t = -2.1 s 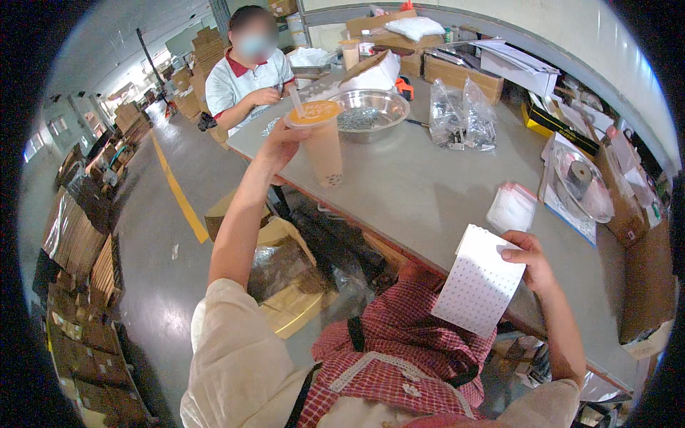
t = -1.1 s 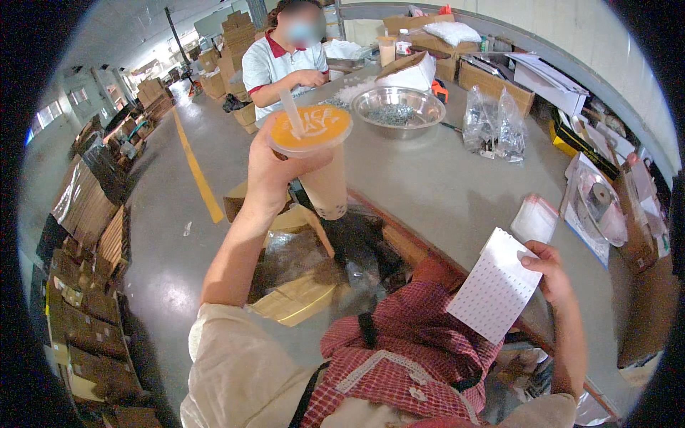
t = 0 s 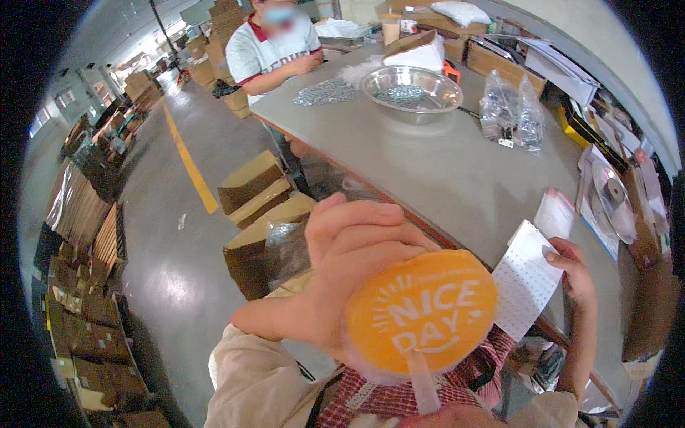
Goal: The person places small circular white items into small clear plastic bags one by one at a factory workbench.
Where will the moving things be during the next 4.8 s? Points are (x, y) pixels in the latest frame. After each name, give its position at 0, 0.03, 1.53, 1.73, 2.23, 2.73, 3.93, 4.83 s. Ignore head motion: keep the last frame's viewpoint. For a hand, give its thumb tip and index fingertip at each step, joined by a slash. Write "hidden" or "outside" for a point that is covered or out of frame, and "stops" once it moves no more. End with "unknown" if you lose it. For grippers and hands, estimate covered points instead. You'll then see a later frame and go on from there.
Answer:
bubble tea cup with orange lid and straw: (421, 312) (419, 311) (412, 267) (374, 173) (364, 99) (368, 95) stops
white sheet of small round stickers: (526, 280) (524, 279) (523, 281) (520, 281) (517, 281) (513, 280) (516, 279) (527, 259)
left hand: (438, 290)/(404, 230) (439, 286)/(404, 228) (423, 297)/(396, 188) (389, 178)/(365, 122) (364, 75)/(355, 62) (313, 129)/(312, 118) (367, 317)/(361, 317) (616, 391)/(614, 355)

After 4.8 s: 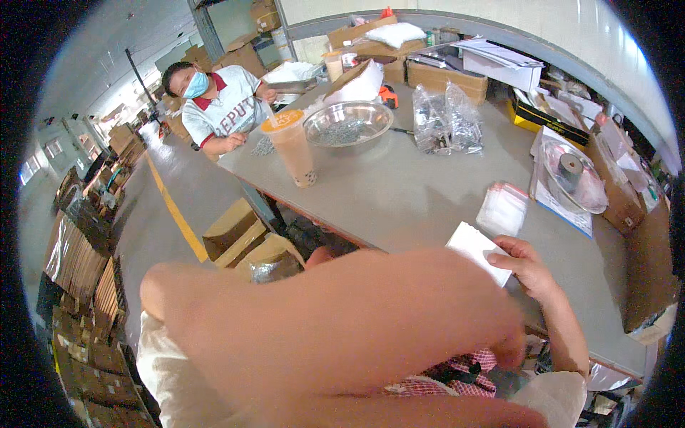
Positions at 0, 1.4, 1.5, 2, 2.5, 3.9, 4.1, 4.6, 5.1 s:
white sheet of small round stickers: (475, 262) (469, 286) (464, 287) (468, 291) (459, 291) hidden (438, 326) (484, 240) (474, 249)
left hand: (484, 412)/(514, 360) (421, 358)/(443, 356) (402, 386)/(437, 397) (381, 338)/(431, 372) (423, 368)/(441, 387) (365, 356)/(417, 326) (372, 378)/(449, 336) (469, 168)/(467, 155) (485, 210)/(485, 211)
right hand: (494, 258)/(489, 253) (489, 265)/(485, 260) (488, 264)/(483, 259) (486, 271)/(482, 265) (481, 267)/(479, 261) (493, 262)/(494, 256) (490, 266)/(492, 260) (510, 220)/(508, 209) (509, 216)/(511, 198)

